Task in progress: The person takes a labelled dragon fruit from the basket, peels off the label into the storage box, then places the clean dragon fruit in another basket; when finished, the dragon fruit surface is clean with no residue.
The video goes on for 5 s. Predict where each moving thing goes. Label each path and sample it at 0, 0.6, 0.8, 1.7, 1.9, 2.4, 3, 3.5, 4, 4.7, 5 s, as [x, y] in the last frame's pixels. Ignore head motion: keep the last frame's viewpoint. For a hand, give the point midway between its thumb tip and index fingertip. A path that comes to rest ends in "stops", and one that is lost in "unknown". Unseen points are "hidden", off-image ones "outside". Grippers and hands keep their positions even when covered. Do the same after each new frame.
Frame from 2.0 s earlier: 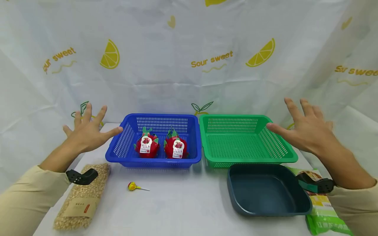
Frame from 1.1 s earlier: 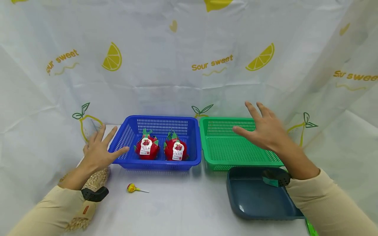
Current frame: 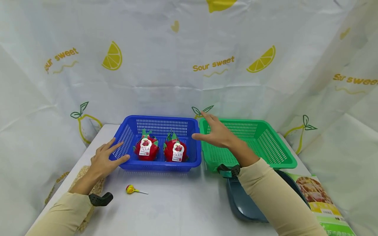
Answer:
red dragon fruit: [175, 150] [175, 150] [175, 150] [173, 150] [174, 150] [174, 143] [183, 143] [188, 170] [186, 193] [184, 200] [183, 198]
white fruit label sticker: [178, 152] [178, 152] [178, 152] [177, 155] [177, 154] [178, 143] [195, 142] [204, 165] [199, 188] [195, 192] [194, 190]
right hand: [201, 123] [183, 127] [180, 129] [179, 144] [179, 146] [178, 140] [189, 140] [193, 168] [191, 193] stops

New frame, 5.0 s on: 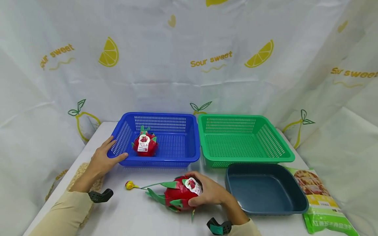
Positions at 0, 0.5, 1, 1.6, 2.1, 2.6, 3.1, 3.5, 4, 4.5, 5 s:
white fruit label sticker: [193, 186] [194, 185] [194, 185] [194, 184] [194, 185] [194, 184] [193, 186] [194, 186] [194, 186] [199, 187] [233, 170]
left hand: [124, 146] [130, 145] [152, 164] [178, 180] [189, 182] [191, 188] stops
right hand: [190, 190] [191, 188] [191, 188] [191, 188] [191, 189] [191, 188] [194, 176] [192, 180] [196, 181] [204, 179] [239, 165]

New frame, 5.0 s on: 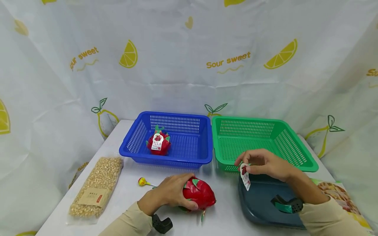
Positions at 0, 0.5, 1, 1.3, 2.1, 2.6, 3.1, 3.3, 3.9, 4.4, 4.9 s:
red dragon fruit: [197, 194] [197, 194] [197, 194] [197, 194] [197, 194] [197, 194] [198, 194] [200, 191] [226, 149] [261, 134] [275, 146]
white fruit label sticker: [245, 176] [253, 195] [251, 193] [248, 189] stops
left hand: [201, 191] [201, 190] [201, 190] [201, 190] [203, 192] [202, 193] [202, 192] [204, 189] [231, 147] [265, 131] [278, 144]
right hand: [252, 170] [262, 192] [257, 192] [256, 190] [268, 182] [308, 158] [315, 163] [314, 166] stops

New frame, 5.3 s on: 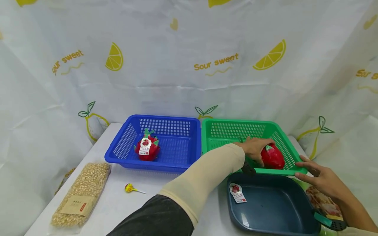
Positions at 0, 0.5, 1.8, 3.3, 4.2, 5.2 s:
left hand: [275, 155] [275, 154] [220, 127] [130, 142] [124, 151] [124, 152]
right hand: [300, 169] [300, 169] [300, 169] [300, 169] [300, 170] [287, 140]

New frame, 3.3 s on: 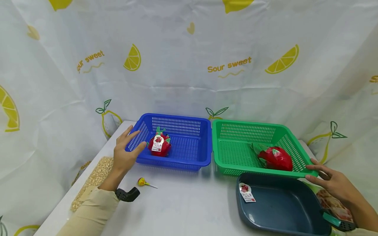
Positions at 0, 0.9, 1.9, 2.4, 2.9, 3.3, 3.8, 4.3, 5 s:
red dragon fruit: [159, 146] [159, 146] [159, 146] [159, 146] [159, 146] [159, 146] [159, 146] [158, 146] [170, 146]
left hand: [146, 137] [138, 147] stops
right hand: [310, 172] [310, 172] [299, 140] [253, 117] [202, 111] [180, 119] [167, 129] [163, 137] [172, 141]

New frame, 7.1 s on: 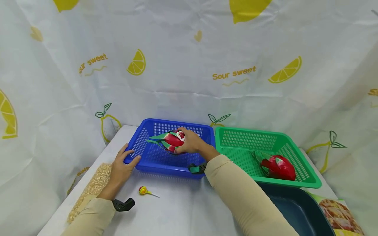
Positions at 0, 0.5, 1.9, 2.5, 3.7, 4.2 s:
red dragon fruit: [174, 142] [189, 154] [198, 206] stops
left hand: [140, 154] [140, 154] [140, 151] [181, 194] [201, 207] [201, 206]
right hand: [179, 142] [195, 152] [204, 204] [205, 205] [207, 186] [200, 194]

